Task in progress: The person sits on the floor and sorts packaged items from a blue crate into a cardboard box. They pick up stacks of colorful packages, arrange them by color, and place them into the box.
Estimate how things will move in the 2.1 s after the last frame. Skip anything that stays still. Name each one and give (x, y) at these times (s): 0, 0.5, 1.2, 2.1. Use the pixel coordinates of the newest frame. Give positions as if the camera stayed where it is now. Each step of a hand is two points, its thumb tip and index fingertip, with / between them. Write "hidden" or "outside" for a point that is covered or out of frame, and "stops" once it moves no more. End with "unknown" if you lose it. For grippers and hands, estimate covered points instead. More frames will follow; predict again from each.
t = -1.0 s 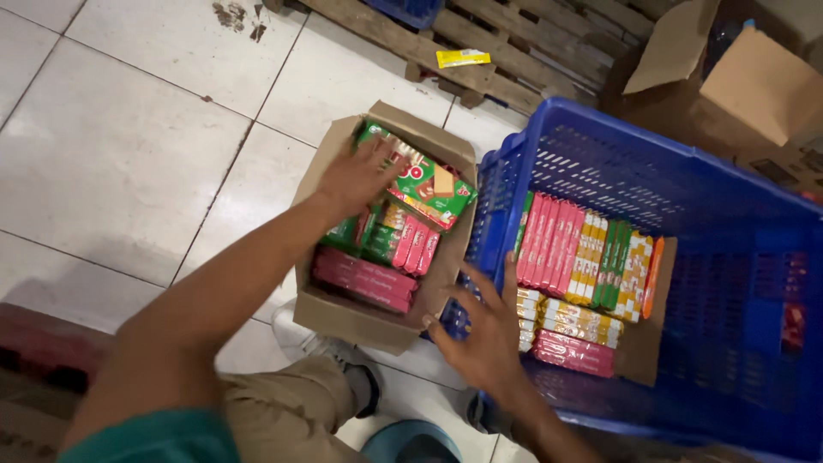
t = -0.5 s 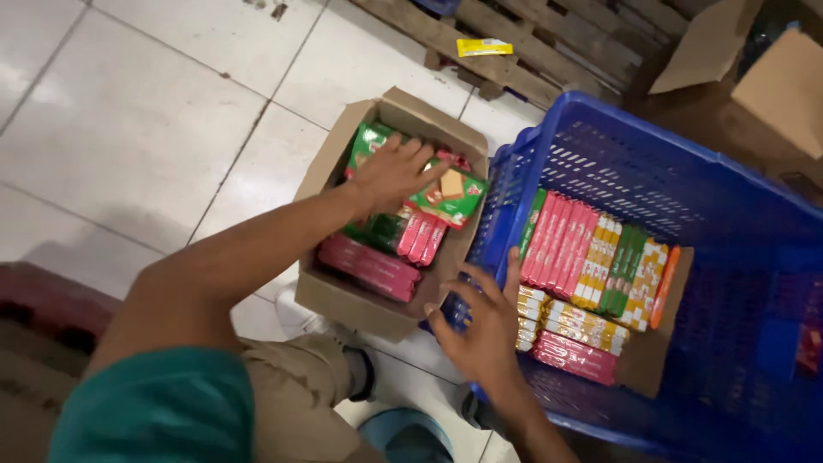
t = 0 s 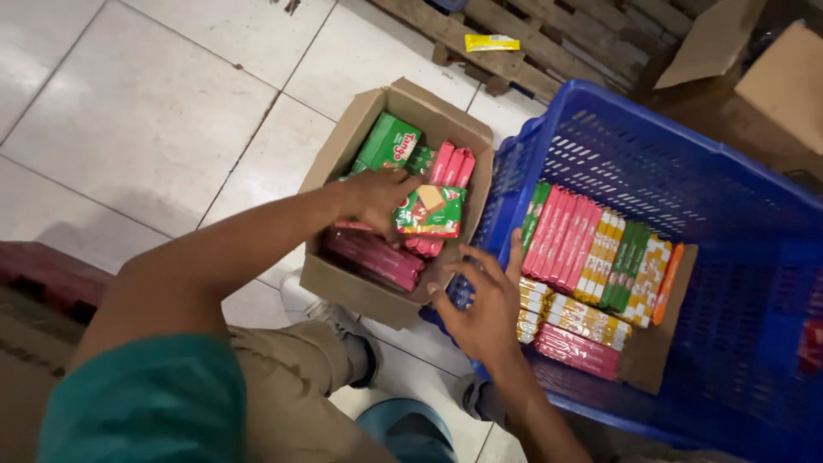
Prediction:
stack of green Tango wafer packs: (405, 208) (389, 226) (379, 256) (382, 253)
left hand: (395, 252)/(427, 180) (384, 251)/(414, 215) (383, 255)/(405, 250) (425, 201)/(437, 196)

